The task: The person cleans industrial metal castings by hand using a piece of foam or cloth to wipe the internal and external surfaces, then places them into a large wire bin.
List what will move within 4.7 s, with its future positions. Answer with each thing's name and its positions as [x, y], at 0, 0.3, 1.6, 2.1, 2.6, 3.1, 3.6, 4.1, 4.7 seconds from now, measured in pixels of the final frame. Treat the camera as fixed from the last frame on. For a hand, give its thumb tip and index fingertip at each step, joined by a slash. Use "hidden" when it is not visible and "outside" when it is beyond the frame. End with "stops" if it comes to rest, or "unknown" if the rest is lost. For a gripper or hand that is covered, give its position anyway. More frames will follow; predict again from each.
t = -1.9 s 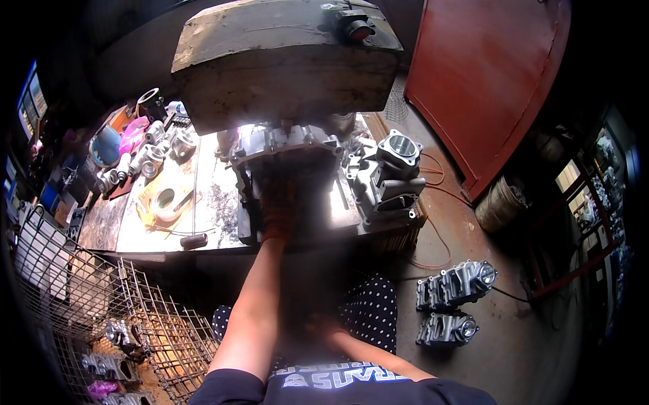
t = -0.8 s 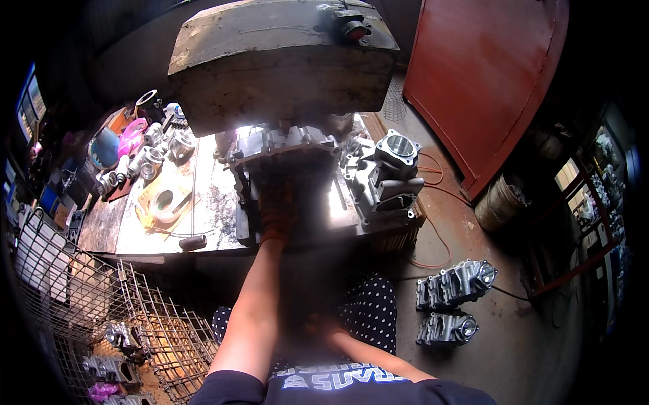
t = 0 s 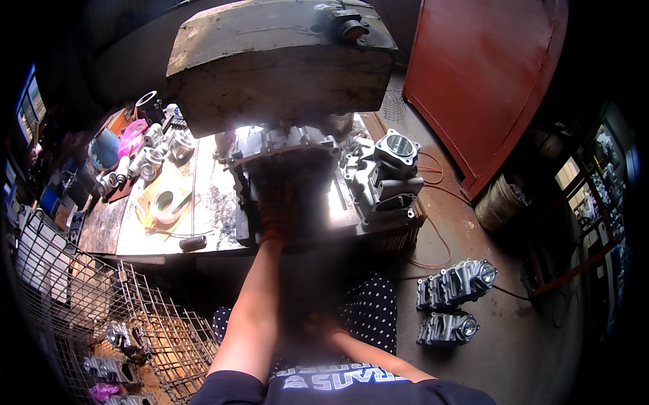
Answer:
left hand: [295, 201]/[289, 181] [295, 203]/[288, 182] [288, 186]/[282, 176] [300, 195]/[291, 183] [295, 196]/[286, 184] [295, 194]/[287, 181] [290, 200]/[282, 182] [273, 193]/[278, 181] [293, 206]/[286, 184]

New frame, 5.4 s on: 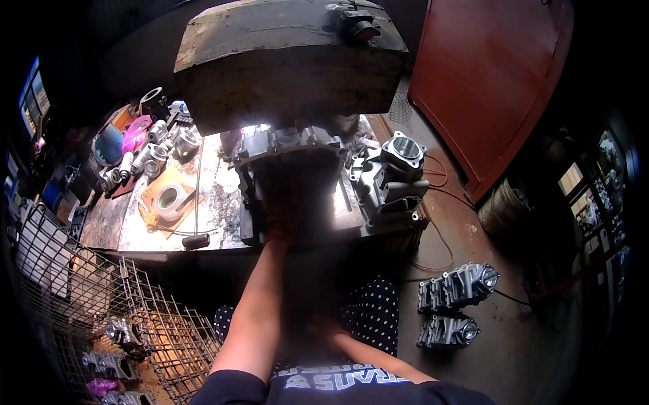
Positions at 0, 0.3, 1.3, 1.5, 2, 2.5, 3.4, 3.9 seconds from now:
right hand: [308, 328]/[309, 321] [306, 310]/[310, 297] [324, 194]/[335, 184] [328, 196]/[341, 189] [328, 195]/[339, 195] stops

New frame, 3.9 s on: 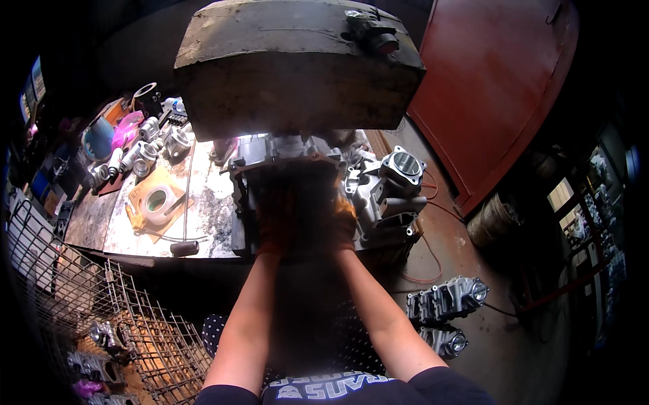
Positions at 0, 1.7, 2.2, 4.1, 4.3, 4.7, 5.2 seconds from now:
silver aluminium manifold casting: [288, 182] [491, 344] [448, 337] [438, 346] stops
silver aluminium manifold casting: hidden hidden hidden [103, 403] [80, 381] [236, 315] [311, 214]
left hand: [295, 209]/[287, 190] [445, 358]/[472, 354] [202, 311]/[197, 289] unknown
right hand: [322, 208]/[334, 207] [516, 325]/[512, 317] [484, 320]/[485, 312] [253, 317]/[238, 302] [183, 306]/[170, 284] [306, 275]/[276, 250] [355, 232]/[351, 220]

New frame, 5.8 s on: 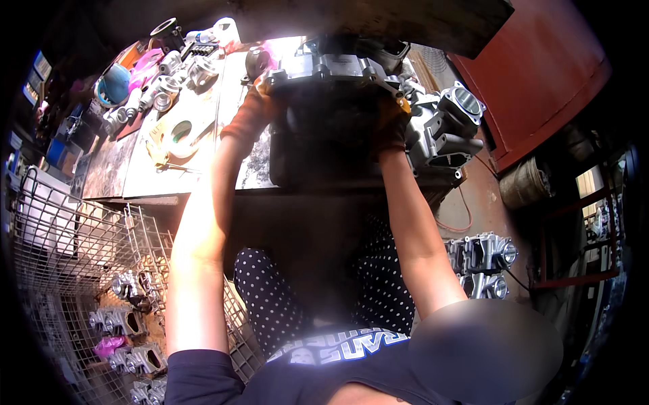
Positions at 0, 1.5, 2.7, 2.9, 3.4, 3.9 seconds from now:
left hand: [286, 92]/[287, 83] [299, 90]/[292, 77] [339, 138]/[330, 115] [348, 137]/[342, 112] [341, 138]/[335, 112] [343, 136]/[332, 111]
right hand: [373, 96]/[375, 89] [493, 5]/outside [334, 272]/[335, 265] [334, 273]/[337, 263] [331, 277]/[335, 269] [331, 276]/[334, 269]

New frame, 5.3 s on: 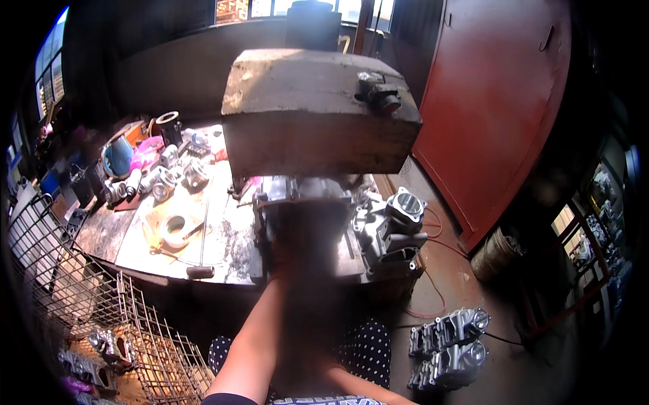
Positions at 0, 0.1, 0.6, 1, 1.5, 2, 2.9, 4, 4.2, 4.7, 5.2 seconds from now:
left hand: [302, 241]/[296, 221] [296, 237]/[292, 218] [302, 241]/[298, 221] [306, 245]/[303, 222] [309, 246]/[303, 223] [308, 245]/[301, 223] [299, 237]/[295, 221] [302, 226]/[289, 207] [303, 230]/[292, 211] [300, 244]/[300, 225] [306, 245]/[297, 223]
right hand: [304, 362]/[303, 358] [304, 358]/[304, 355] [304, 367]/[306, 363] [304, 366]/[306, 361] [303, 366]/[305, 361] [302, 366]/[304, 360] [296, 5]/outside [320, 5]/outside [337, 256]/[306, 217] [295, 360]/[295, 354] [295, 366]/[297, 359]

